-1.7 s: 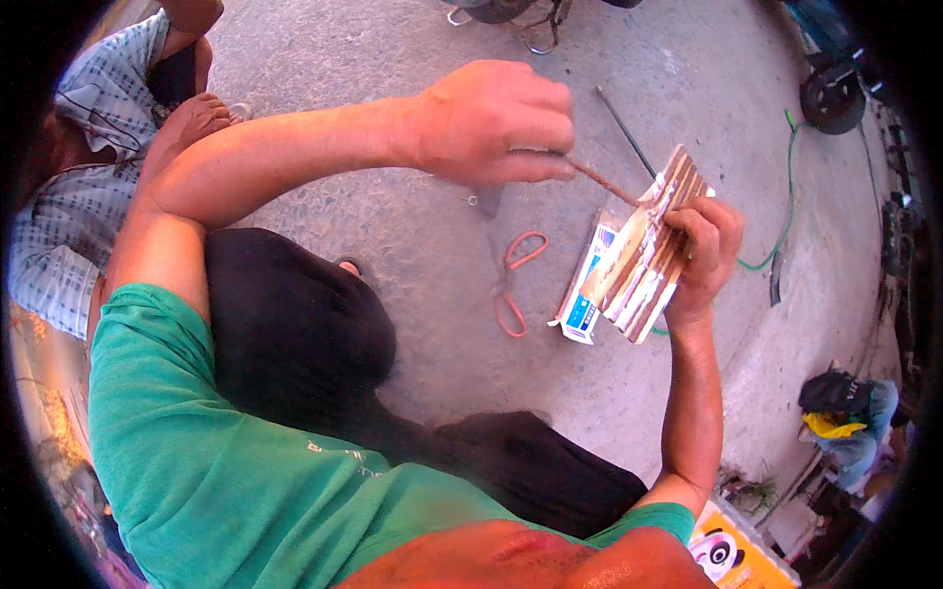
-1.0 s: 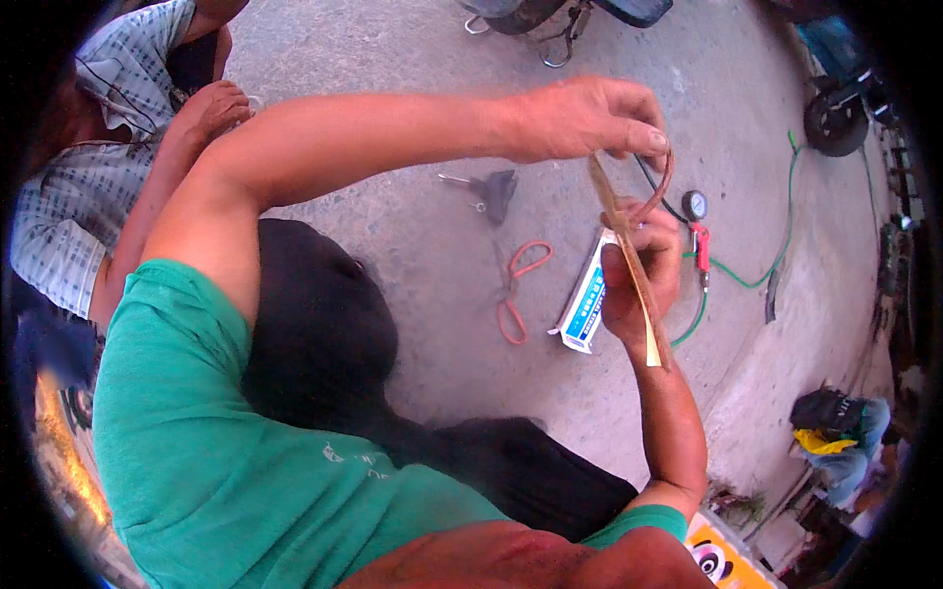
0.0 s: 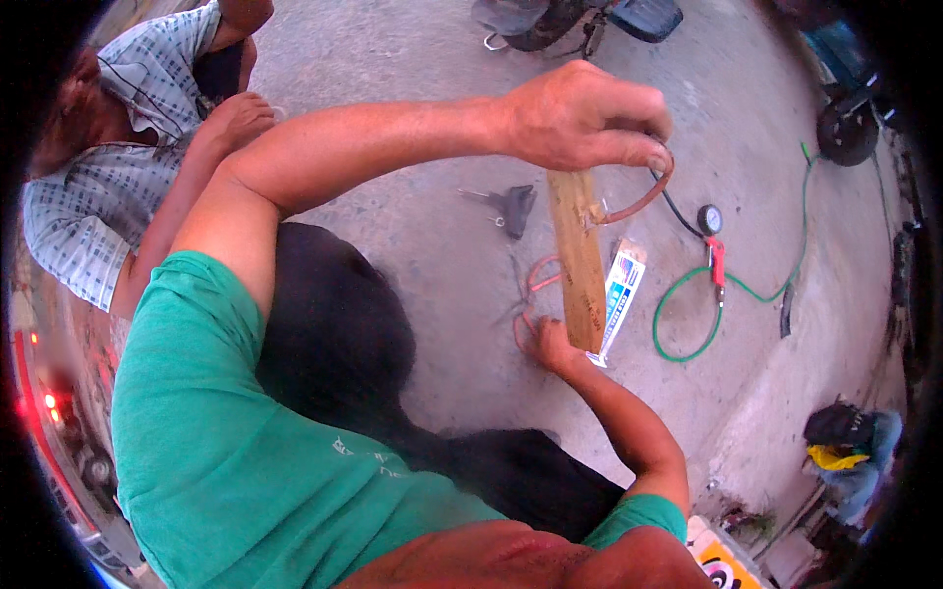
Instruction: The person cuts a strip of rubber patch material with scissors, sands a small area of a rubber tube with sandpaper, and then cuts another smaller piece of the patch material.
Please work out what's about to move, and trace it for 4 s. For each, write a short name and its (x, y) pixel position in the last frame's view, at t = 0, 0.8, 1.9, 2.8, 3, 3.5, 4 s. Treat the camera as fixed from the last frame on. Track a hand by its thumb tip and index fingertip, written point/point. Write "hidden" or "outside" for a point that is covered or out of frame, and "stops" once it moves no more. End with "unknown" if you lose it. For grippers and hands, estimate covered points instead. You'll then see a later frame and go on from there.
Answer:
sheet of brown rubber patch strips: (579, 253) (589, 211) (618, 185) (611, 206) (611, 221) (607, 238) (599, 248)
red-handled scissors: (530, 305) (652, 238) (680, 212) (649, 217) (651, 226) (646, 224) (642, 233)
left hand: (656, 167)/(652, 140) (660, 116)/(653, 90) (664, 67)/(650, 61) (675, 103)/(658, 90) (684, 121)/(667, 106) (690, 143)/(677, 127) (691, 158)/(676, 141)
right hand: (531, 338)/(536, 327) (633, 287)/(647, 280) (654, 277)/(695, 210) (603, 291)/(640, 212) (626, 262)/(658, 202) (628, 268)/(651, 229) (620, 282)/(652, 220)

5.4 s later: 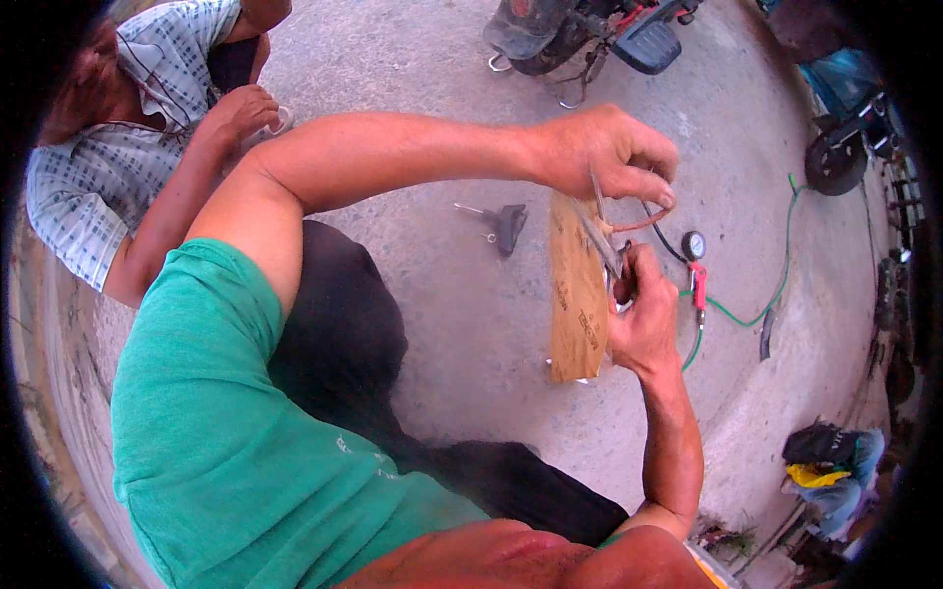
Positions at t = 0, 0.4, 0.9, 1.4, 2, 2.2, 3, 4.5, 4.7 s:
sheet of brown rubber patch strips: (578, 283) (574, 298) (555, 295) (558, 289) (639, 281) (647, 273) (587, 274) (633, 122) (643, 139)
red-handled scissors: (613, 261) (608, 265) (599, 271) (598, 269) (671, 228) (680, 228) (629, 262) (745, 234) (745, 238)
left hand: (663, 206)/(656, 190) (660, 229)/(652, 214) (654, 233)/(650, 215) (653, 223)/(647, 208) (648, 155)/(643, 186) (627, 169)/(639, 163) (603, 230)/(617, 181) (650, 167)/(660, 139) (644, 197)/(665, 175)
right hand: (595, 299)/(624, 278) (579, 304)/(605, 249) (568, 311)/(611, 293) (578, 303)/(607, 281) (596, 287)/(622, 269) (603, 279)/(627, 266) (585, 282)/(623, 251) (691, 233)/(689, 218) (706, 222)/(691, 215)

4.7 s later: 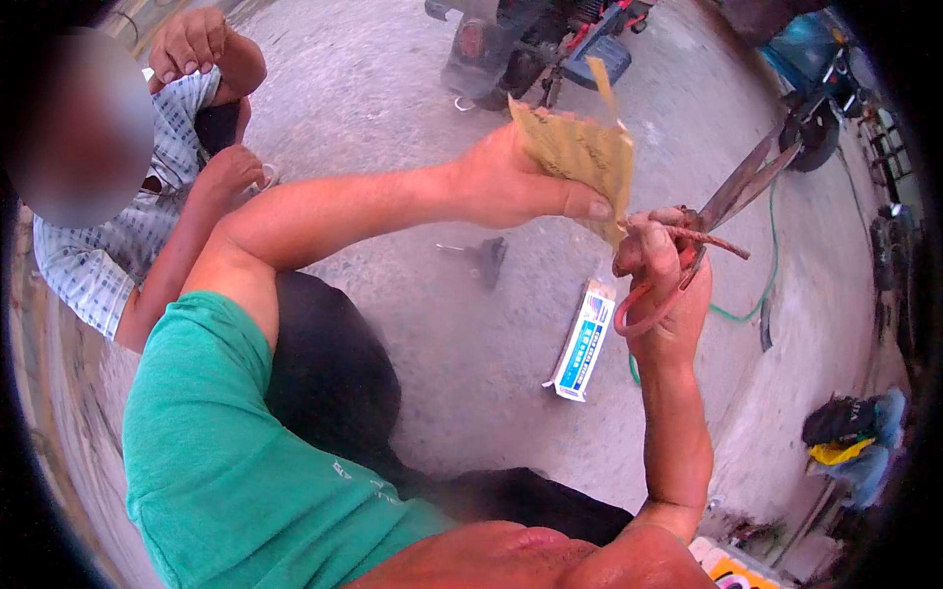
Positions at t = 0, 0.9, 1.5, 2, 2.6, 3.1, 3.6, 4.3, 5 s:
sheet of brown rubber patch strips: (582, 159) (584, 233) (607, 223) (607, 197) (606, 187) (599, 175) (605, 196) (598, 198) (587, 203)
red-handled scissors: (697, 233) (710, 238) (702, 240) (696, 241) (652, 264) (647, 263) (637, 248) (632, 249) (624, 245)
left hand: (591, 213)/(608, 188) (592, 214)/(620, 192) (619, 237)/(622, 194) (617, 220)/(633, 206) (623, 195)/(630, 187) (622, 179)/(627, 165) (620, 209)/(628, 195) (613, 209)/(620, 192) (605, 215)/(607, 201)
right hand: (652, 225)/(642, 221) (673, 224)/(664, 214) (668, 230)/(659, 217) (665, 230)/(658, 221) (606, 279)/(635, 261) (612, 278)/(646, 260) (600, 269)/(631, 225) (591, 265)/(640, 273) (592, 269)/(634, 263)

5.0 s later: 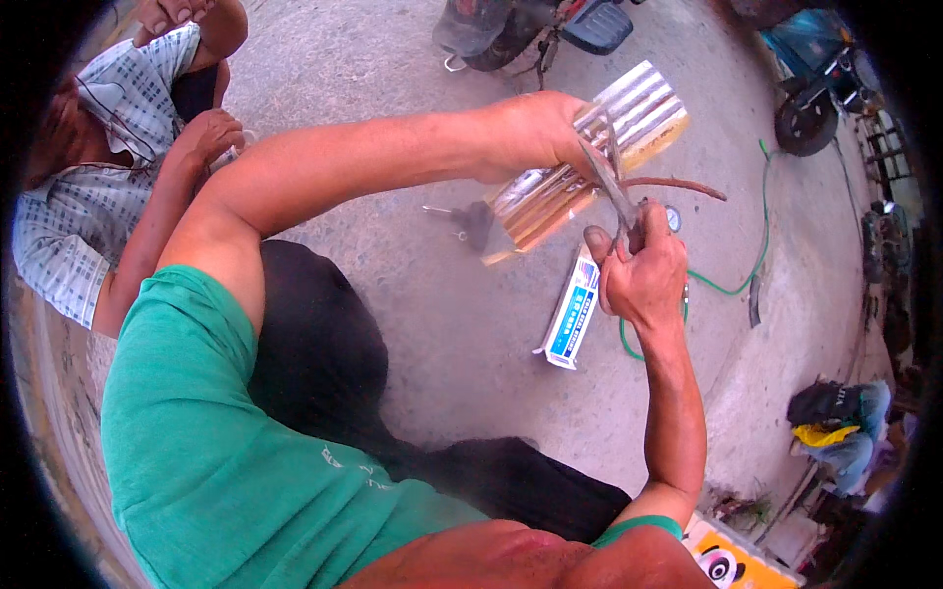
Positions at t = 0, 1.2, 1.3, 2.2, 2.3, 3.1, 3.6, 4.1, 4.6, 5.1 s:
sheet of brown rubber patch strips: (589, 165) (577, 170) (578, 172) (567, 177) (568, 180) (554, 224) (565, 222) (564, 227) (568, 227) (573, 222)
red-handled scissors: (625, 211) (612, 220) (609, 222) (601, 223) (600, 225) (585, 263) (585, 265) (589, 267) (596, 265) (601, 262)
left hand: (609, 178)/(610, 164) (589, 192)/(602, 174) (588, 191)/(599, 177) (576, 199)/(599, 178) (578, 201)/(600, 180) (597, 229)/(603, 233) (610, 242)/(617, 234) (617, 243)/(622, 235) (623, 218)/(623, 221) (631, 220)/(627, 222)
right hand: (591, 234)/(635, 230) (580, 244)/(622, 225) (576, 248)/(617, 222) (569, 252)/(611, 239) (568, 252)/(610, 242) (558, 301)/(573, 249) (555, 308)/(576, 238) (549, 321)/(574, 261) (561, 308)/(567, 251) (566, 297)/(573, 286)

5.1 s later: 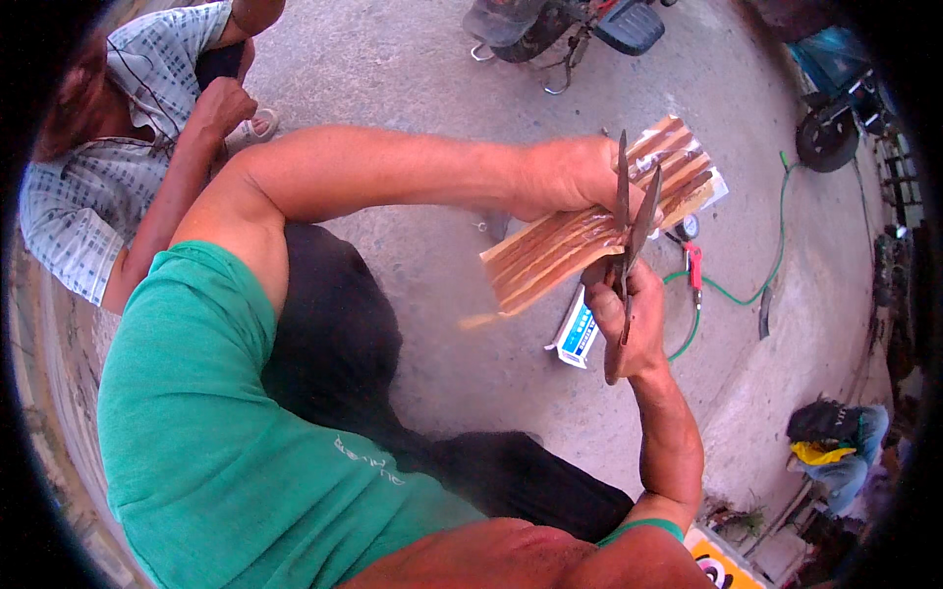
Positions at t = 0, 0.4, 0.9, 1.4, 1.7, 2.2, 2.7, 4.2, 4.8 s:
sheet of brown rubber patch strips: (598, 221) (591, 222) (577, 226) (585, 226) (604, 215) (618, 213) (613, 214) (605, 213) (598, 215)
left hand: (656, 223)/(650, 225) (645, 219)/(637, 223) (628, 225)/(625, 225) (635, 219)/(626, 230) (633, 191)/(618, 209) (607, 248)/(623, 241) (603, 247)/(617, 233) (608, 237)/(597, 234) (584, 242)/(595, 230)
right hand: (588, 294)/(593, 284) (586, 283)/(582, 274) (584, 283)/(568, 279) (584, 284)/(577, 296) (598, 264)/(603, 274) (583, 272)/(615, 269) (583, 277)/(615, 267) (583, 274)/(619, 258) (584, 276)/(623, 276)

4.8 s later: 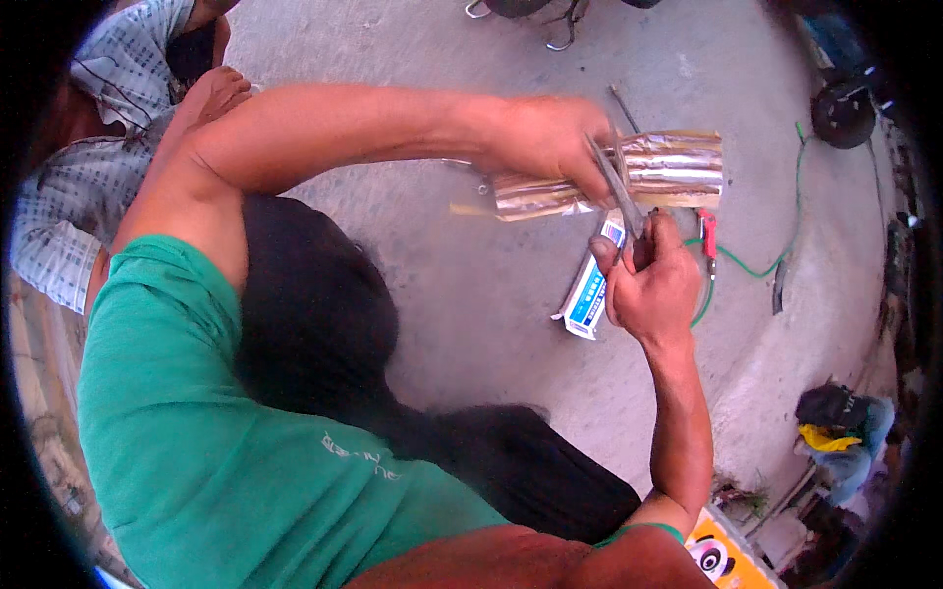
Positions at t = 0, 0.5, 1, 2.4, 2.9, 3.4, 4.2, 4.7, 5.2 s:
sheet of brown rubber patch strips: (611, 175) (616, 165) (615, 174) (663, 107) (679, 138) (662, 143) (645, 151) (649, 130) (647, 132)
red-handled scissors: (632, 222) (629, 221) (626, 228) (638, 229) (635, 230) (628, 229) (617, 233) (622, 222) (625, 218)
left hand: (597, 206)/(608, 192) (615, 192)/(621, 181) (594, 204)/(619, 193) (603, 124)/(598, 102) (612, 148)/(616, 126) (600, 154)/(605, 136) (589, 159)/(595, 144) (600, 156)/(601, 136) (598, 150)/(600, 129)
right hand: (596, 244)/(640, 245) (592, 244)/(631, 206) (598, 254)/(644, 223) (613, 240)/(630, 269) (609, 215)/(619, 259) (605, 212)/(618, 253) (594, 211)/(605, 252) (601, 197)/(595, 231) (611, 194)/(605, 236)

